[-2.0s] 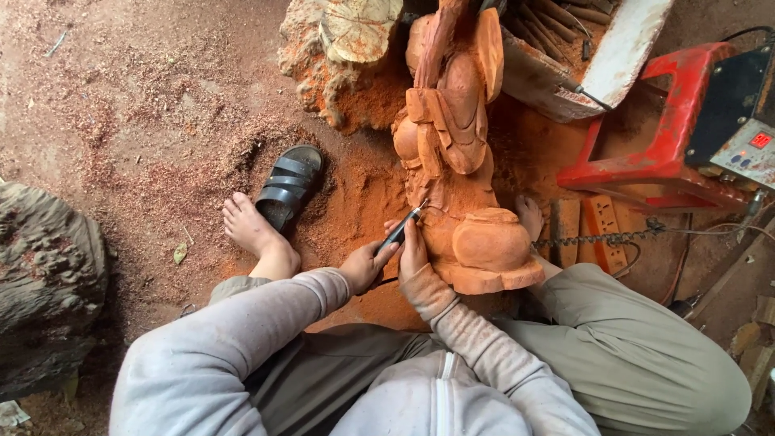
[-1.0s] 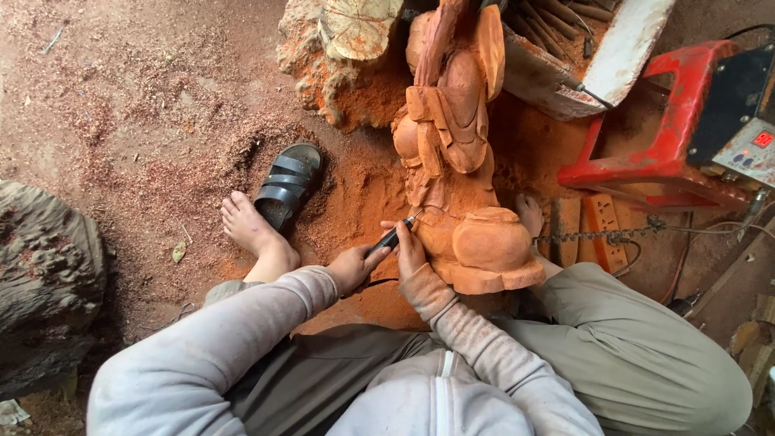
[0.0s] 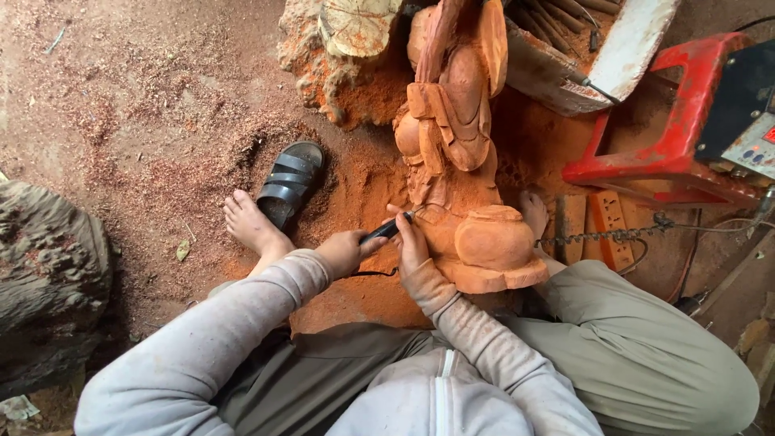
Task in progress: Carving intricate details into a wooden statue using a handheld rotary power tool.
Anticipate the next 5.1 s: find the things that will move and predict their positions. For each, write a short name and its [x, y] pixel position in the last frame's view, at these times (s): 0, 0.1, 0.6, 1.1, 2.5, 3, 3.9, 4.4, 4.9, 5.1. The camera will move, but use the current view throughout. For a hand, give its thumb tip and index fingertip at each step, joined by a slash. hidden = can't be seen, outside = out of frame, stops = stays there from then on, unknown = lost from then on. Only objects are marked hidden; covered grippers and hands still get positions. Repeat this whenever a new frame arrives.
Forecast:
black handheld rotary carving tool: [378, 234] [377, 234] [378, 233] [375, 231] [383, 224] [390, 223] [392, 227] [390, 224] [382, 230] [383, 231]
left hand: [382, 239]/[368, 252] [382, 240]/[368, 252] [381, 238]/[367, 245] [380, 235]/[364, 247] [388, 230]/[372, 238] [397, 226]/[382, 242] [397, 230]/[385, 244] [392, 231]/[382, 240] [386, 235]/[376, 246] [387, 235]/[378, 250]
right hand: [398, 216]/[390, 208] [397, 217]/[390, 208] [398, 215]/[391, 205] [396, 215]/[388, 207] [407, 202]/[393, 196] [414, 200]/[397, 200] [418, 202]/[400, 204] [411, 202]/[395, 199] [406, 210]/[391, 204] [402, 210]/[388, 206]

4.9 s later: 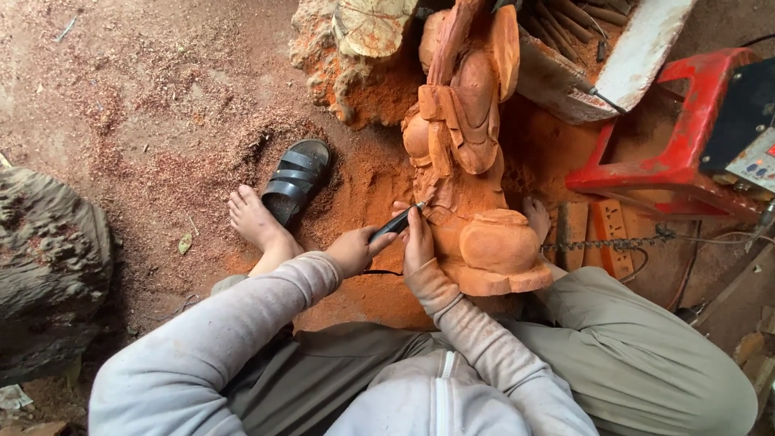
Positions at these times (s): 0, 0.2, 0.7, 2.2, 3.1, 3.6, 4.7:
black handheld rotary carving tool: [387, 229] [388, 230] [387, 235] [387, 239] [669, 321] [598, 262] [503, 230]
left hand: [391, 234]/[380, 245] [392, 234]/[382, 249] [390, 242]/[379, 253] [390, 248]/[379, 256] [311, 235]/[299, 209] [401, 275]/[407, 261] [559, 248]/[561, 247]
right hand: [412, 209]/[398, 204] [408, 210]/[394, 205] [409, 216]/[394, 213] [407, 219]/[391, 222] [680, 252]/[643, 270] [568, 228]/[556, 251] [493, 204]/[518, 235]

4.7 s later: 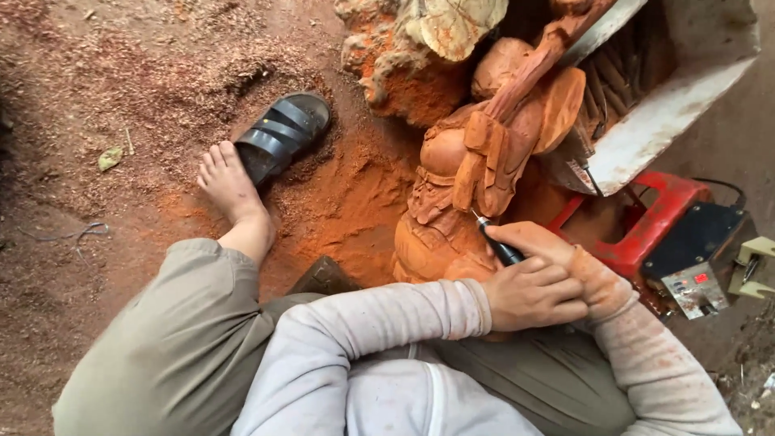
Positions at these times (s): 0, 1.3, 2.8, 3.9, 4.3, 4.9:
left hand: [586, 311]/[577, 305] [573, 293]/[560, 293] [572, 293]/[568, 292] [566, 297]/[566, 294] [562, 298]/[565, 297] [557, 300]/[553, 300]
right hand: [503, 226]/[510, 263] [485, 219]/[496, 242] [475, 226]/[486, 246] [478, 228]/[488, 248] [478, 224]/[487, 244] [484, 224]/[490, 244]

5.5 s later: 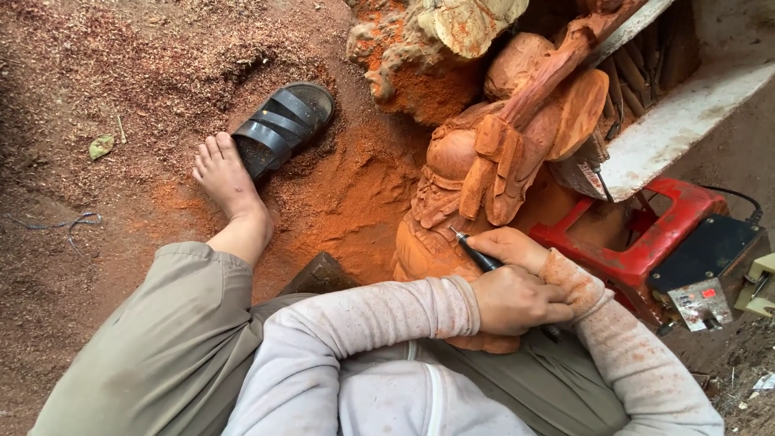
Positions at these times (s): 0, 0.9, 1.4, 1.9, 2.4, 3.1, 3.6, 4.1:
left hand: [555, 310]/[562, 311] [564, 308]/[578, 309] [576, 316]/[589, 312] [565, 306]/[575, 305] [561, 307]/[573, 305] [550, 306]/[564, 306] [544, 306]/[551, 310] [550, 311]/[554, 315]

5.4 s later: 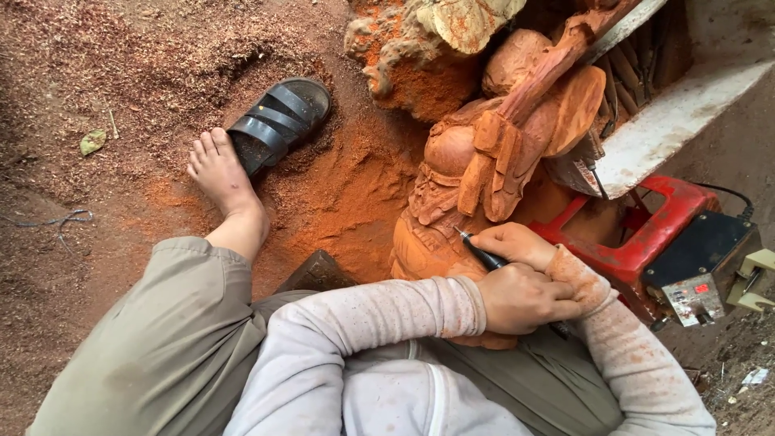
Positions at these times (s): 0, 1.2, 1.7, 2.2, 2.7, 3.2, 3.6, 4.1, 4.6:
black handheld rotary carving tool: [499, 266] [497, 264] [496, 261] [496, 261] [498, 323] [446, 292] [428, 281] [560, 332] [521, 288]
left hand: [560, 306]/[578, 306] [561, 304]/[576, 304] [552, 307]/[565, 311] [557, 310]/[563, 311] [526, 426]/[519, 420] [442, 298]/[454, 280] [442, 307]/[439, 282] [565, 391]/[606, 391] [596, 343]/[589, 327]
right hand: [472, 242]/[483, 257] [471, 241]/[480, 256] [473, 231]/[479, 248] [472, 236]/[481, 252] [493, 297]/[483, 308] [482, 271]/[467, 269] [447, 266]/[435, 266] [544, 298]/[526, 306] [489, 254]/[487, 270]

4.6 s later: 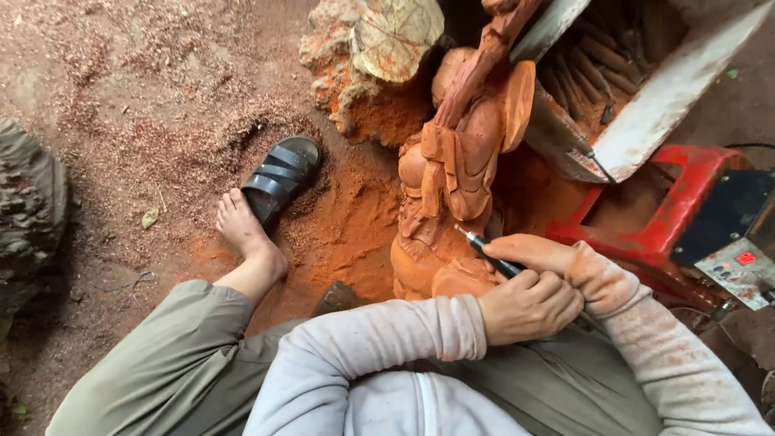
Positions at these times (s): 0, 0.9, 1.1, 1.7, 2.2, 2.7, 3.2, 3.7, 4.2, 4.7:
black handheld rotary carving tool: [511, 270] [411, 296] [397, 285] [405, 259] [401, 261] [399, 261] stops
left hand: [574, 303]/[570, 290] [411, 322]/[424, 312] [403, 300]/[418, 293] [414, 270]/[424, 267] [410, 266]/[419, 266] [408, 267]/[417, 268] [403, 267]/[415, 267] stops
right hand: [485, 248]/[491, 265] [425, 291]/[414, 274] [420, 268]/[413, 261] [442, 240]/[438, 231] [439, 241]/[440, 230] [436, 243]/[438, 230] [430, 240]/[432, 229] [429, 240]/[426, 228] [422, 242]/[419, 232] [429, 243]/[424, 230]

